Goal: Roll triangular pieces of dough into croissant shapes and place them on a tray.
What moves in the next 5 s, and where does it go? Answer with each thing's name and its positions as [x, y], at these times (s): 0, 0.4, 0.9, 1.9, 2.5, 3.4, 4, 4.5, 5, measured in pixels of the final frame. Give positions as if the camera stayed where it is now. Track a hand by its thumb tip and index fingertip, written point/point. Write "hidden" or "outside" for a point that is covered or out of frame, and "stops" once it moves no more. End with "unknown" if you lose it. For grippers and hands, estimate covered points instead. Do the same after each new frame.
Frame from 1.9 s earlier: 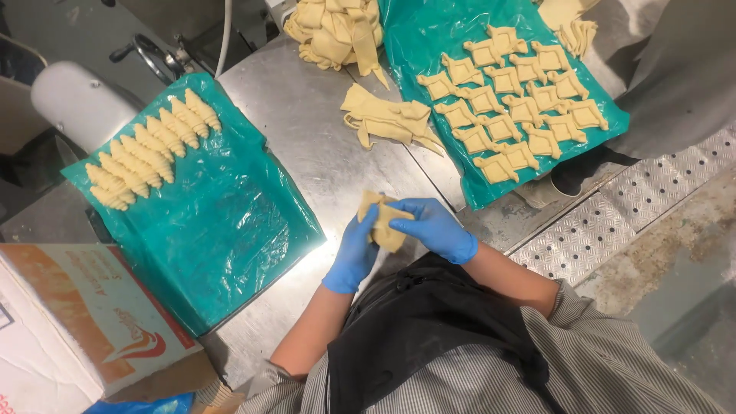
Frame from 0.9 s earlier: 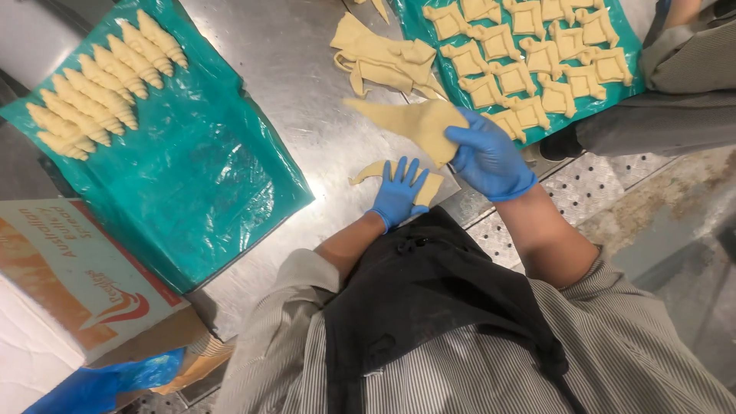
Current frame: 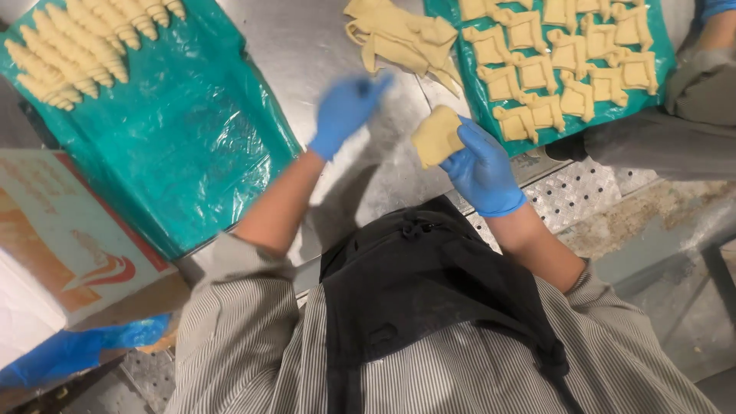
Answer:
triangular piece of croissant dough: [437, 136] [390, 138] [381, 147] [371, 131] [367, 129] [370, 135] [366, 125] stops
left hand: [383, 74]/[371, 96] [382, 140]/[402, 127] [395, 188]/[405, 184] [420, 208]/[410, 171] [403, 202]/[404, 171] [381, 168]/[375, 160] [380, 176]/[373, 151] [352, 169]/[336, 149] [369, 166]/[358, 148]
right hand: [461, 133]/[439, 117] [430, 139]/[411, 140] [373, 138]/[362, 134] [345, 87]/[340, 83] [346, 86]/[343, 82] [400, 162]/[389, 156] [396, 174]/[383, 148] [383, 178]/[370, 151] [393, 159]/[382, 138]

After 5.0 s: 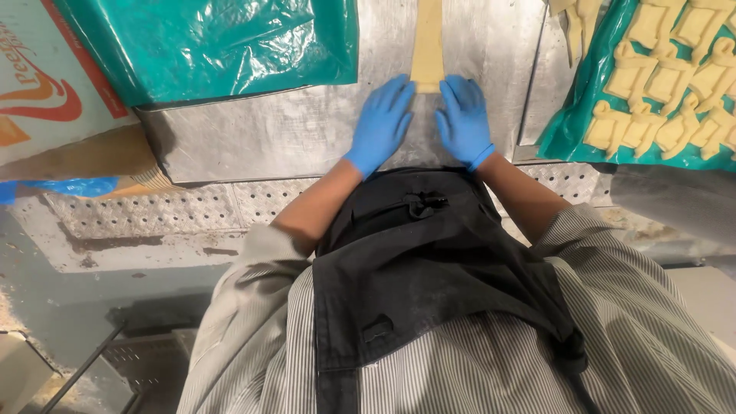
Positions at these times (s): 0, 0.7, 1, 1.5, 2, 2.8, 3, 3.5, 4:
triangular piece of croissant dough: [428, 52] [418, 28] [426, 11] [406, 74] [415, 168] [429, 178] [433, 184] [434, 180] [438, 175]
left hand: [407, 112]/[407, 84] [372, 114]/[367, 91] [370, 110]/[362, 85] [385, 93]/[383, 71] [374, 171]/[378, 160] [387, 179]/[383, 166] [383, 179]/[380, 167] [386, 173]/[383, 163] [391, 173]/[391, 159]
right hand: [435, 116]/[437, 85] [397, 109]/[401, 65] [412, 78]/[410, 45] [421, 63]/[400, 53] [451, 162]/[424, 123] [456, 202]/[428, 148] [459, 206]/[426, 151] [456, 200]/[425, 145] [451, 199]/[424, 150]

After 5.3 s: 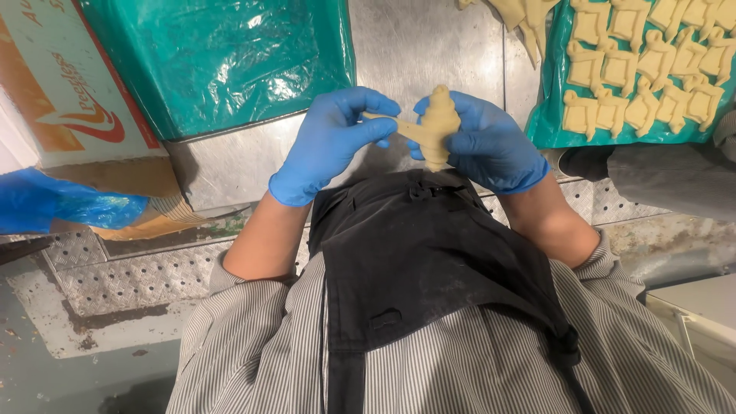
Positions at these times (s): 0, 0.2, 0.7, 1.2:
triangular piece of croissant dough: [435, 129] [430, 128] [426, 128] [399, 117]
left hand: [390, 126]/[395, 112] [396, 128]/[399, 114] [386, 126]/[393, 117] [380, 112]/[384, 85]
right hand: [451, 143]/[423, 109] [448, 142]/[418, 108] [437, 137]/[413, 105] [411, 127]/[394, 93]

